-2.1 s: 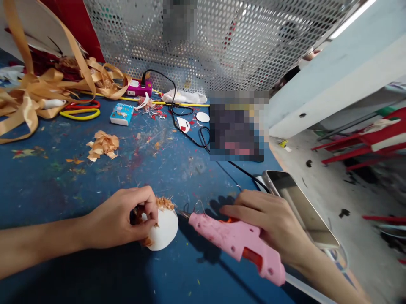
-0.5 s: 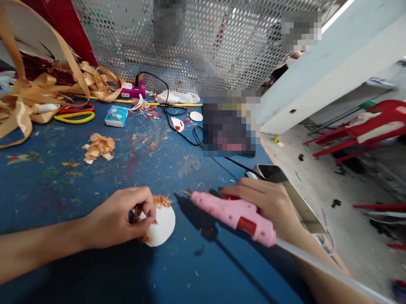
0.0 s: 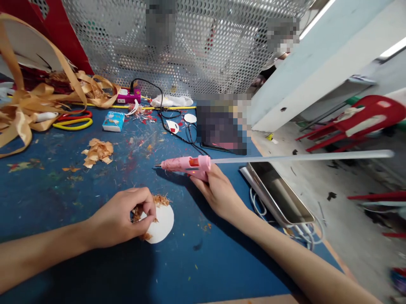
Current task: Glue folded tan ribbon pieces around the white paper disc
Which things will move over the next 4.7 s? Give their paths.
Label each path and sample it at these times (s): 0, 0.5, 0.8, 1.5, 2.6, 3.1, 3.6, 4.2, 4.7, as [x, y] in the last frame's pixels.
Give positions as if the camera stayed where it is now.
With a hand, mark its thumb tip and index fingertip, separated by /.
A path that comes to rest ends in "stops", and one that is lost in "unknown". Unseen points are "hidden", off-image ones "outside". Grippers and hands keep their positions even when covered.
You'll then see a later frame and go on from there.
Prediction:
pink hot glue gun: [189, 165] [194, 168] [197, 169] stops
small tan ribbon piece: [155, 220] [155, 220] [155, 213] [166, 227] [172, 209] [174, 211] stops
left hand: [150, 214]/[141, 215] [149, 214]/[141, 216] [149, 210]/[137, 212] [157, 222]/[145, 228] [159, 237]/[156, 191] [147, 232]/[165, 194] unknown
right hand: [194, 176]/[190, 173] [199, 178]/[197, 178] [207, 185]/[213, 173] [171, 228]/[169, 232] [178, 211]/[176, 217] [183, 214]/[176, 216] [182, 217]/[175, 219] [180, 218]/[176, 219] [185, 206]/[180, 215]

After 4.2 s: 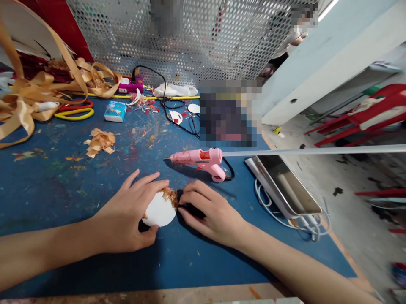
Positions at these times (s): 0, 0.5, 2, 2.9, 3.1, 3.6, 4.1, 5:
pink hot glue gun: [201, 159] [201, 159] [201, 159] [201, 159] [201, 159] [201, 159] [201, 159] [224, 151]
small tan ribbon piece: hidden hidden hidden hidden hidden hidden [118, 146] [159, 207]
left hand: [150, 221]/[169, 185] [150, 221]/[169, 186] [154, 211]/[155, 214] [162, 225]/[166, 187] [109, 135]/[111, 133] [109, 137]/[106, 142] [118, 145]/[114, 148] [149, 225]/[156, 189]
right hand: [182, 207]/[178, 208] [187, 195]/[183, 204] [191, 208]/[197, 222] [207, 197]/[224, 221] [225, 201]/[248, 228] [224, 201]/[260, 234] [274, 176]/[272, 194] [220, 167]/[222, 170]

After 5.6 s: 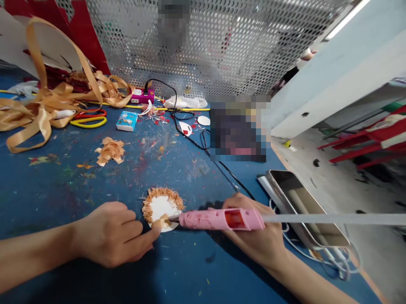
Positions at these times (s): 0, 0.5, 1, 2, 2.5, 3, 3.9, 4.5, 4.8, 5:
pink hot glue gun: [222, 220] [214, 221] [214, 219] [210, 218] [214, 221] [212, 220] [215, 233] [217, 270] [262, 231] [245, 174]
small tan ribbon piece: [154, 225] [156, 222] [135, 161] [132, 154] stops
left hand: [149, 237]/[158, 230] [151, 226]/[158, 225] [127, 170]/[133, 166] [155, 235]/[160, 222] [154, 231]/[160, 221] [154, 234]/[162, 223] stops
right hand: [217, 207]/[225, 217] [215, 206]/[219, 218] [214, 206]/[220, 219] [211, 209]/[217, 219] [217, 209]/[221, 222] [215, 208]/[222, 223] [221, 212]/[222, 225] [217, 222]/[224, 240] [228, 200]/[248, 214] [234, 182]/[238, 182]

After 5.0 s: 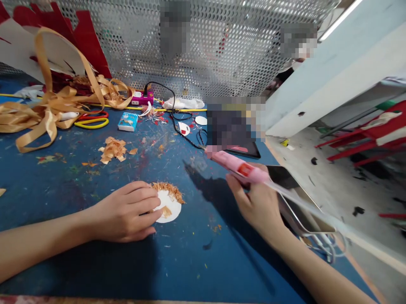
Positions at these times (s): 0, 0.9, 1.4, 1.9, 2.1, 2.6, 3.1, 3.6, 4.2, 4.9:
pink hot glue gun: [239, 167] [210, 177] [217, 179] stops
white paper disc with ribbon trim: [166, 203] [175, 213] stops
small tan ribbon piece: [166, 212] [166, 212] [171, 222] [179, 238] [182, 237] [186, 249] [183, 250] [185, 249] [185, 244] [187, 245]
left hand: [155, 225]/[162, 216] [159, 204]/[160, 211] [165, 215]/[169, 223] [166, 237]/[174, 249] [175, 228]/[170, 239] [184, 239]/[175, 247] [183, 236]/[175, 244] [184, 238]/[176, 243] [178, 236]/[180, 242] [174, 239]/[183, 240]
right hand: [228, 175]/[232, 176] [222, 187]/[221, 176] [209, 214]/[200, 218] [214, 215]/[208, 219] [208, 223]/[204, 229] [201, 254]/[194, 257] [200, 258]/[189, 260] [201, 258]/[192, 260] [196, 249]/[192, 256] [194, 248]/[198, 262]

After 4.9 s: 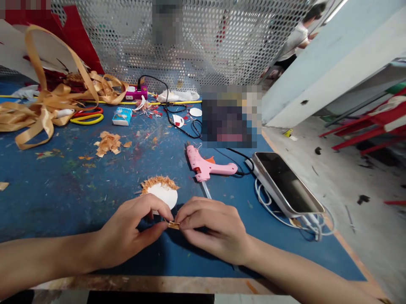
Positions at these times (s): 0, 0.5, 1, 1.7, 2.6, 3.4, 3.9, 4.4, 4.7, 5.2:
pink hot glue gun: [203, 165] [203, 165] [203, 165] [203, 165] [203, 165] [203, 165] [203, 165] [203, 165] [202, 164] [238, 184]
left hand: [163, 220]/[169, 220] [162, 219]/[167, 220] [163, 219]/[167, 218] [163, 222]/[167, 225] [162, 220]/[166, 222] [163, 221]/[166, 224] [164, 220]/[168, 223] [162, 221]/[163, 225] [155, 226]/[160, 235] [147, 218]/[154, 228]
right hand: [180, 226]/[181, 237] [178, 227]/[183, 231] [179, 225]/[184, 231] [180, 225]/[185, 234] [178, 226]/[182, 230] [180, 227]/[184, 234] [179, 225]/[184, 232] [194, 208]/[195, 207] [223, 173]/[208, 158] [226, 175]/[224, 178]

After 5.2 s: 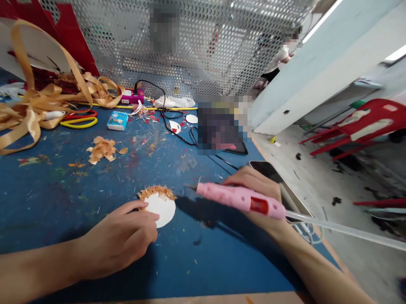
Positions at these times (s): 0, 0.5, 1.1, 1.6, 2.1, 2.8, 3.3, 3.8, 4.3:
pink hot glue gun: [240, 198] [217, 212] [217, 210] [216, 209] [227, 204] [210, 180] stops
small tan ribbon piece: hidden hidden hidden hidden hidden hidden [157, 229] [176, 200] [174, 200]
left hand: [145, 233]/[152, 245] [148, 230]/[153, 242] [148, 229]/[154, 242] [151, 228]/[154, 242] [150, 229]/[153, 241] [149, 222]/[150, 229] [151, 223]/[150, 230] [151, 224]/[163, 218] [154, 227]/[167, 221]
right hand: [226, 187]/[224, 190] [213, 193]/[216, 199] [217, 194]/[216, 201] [217, 193]/[217, 201] [224, 187]/[227, 195] [191, 213]/[188, 208] [162, 226]/[163, 231] [183, 198]/[182, 204] [178, 195]/[176, 201]

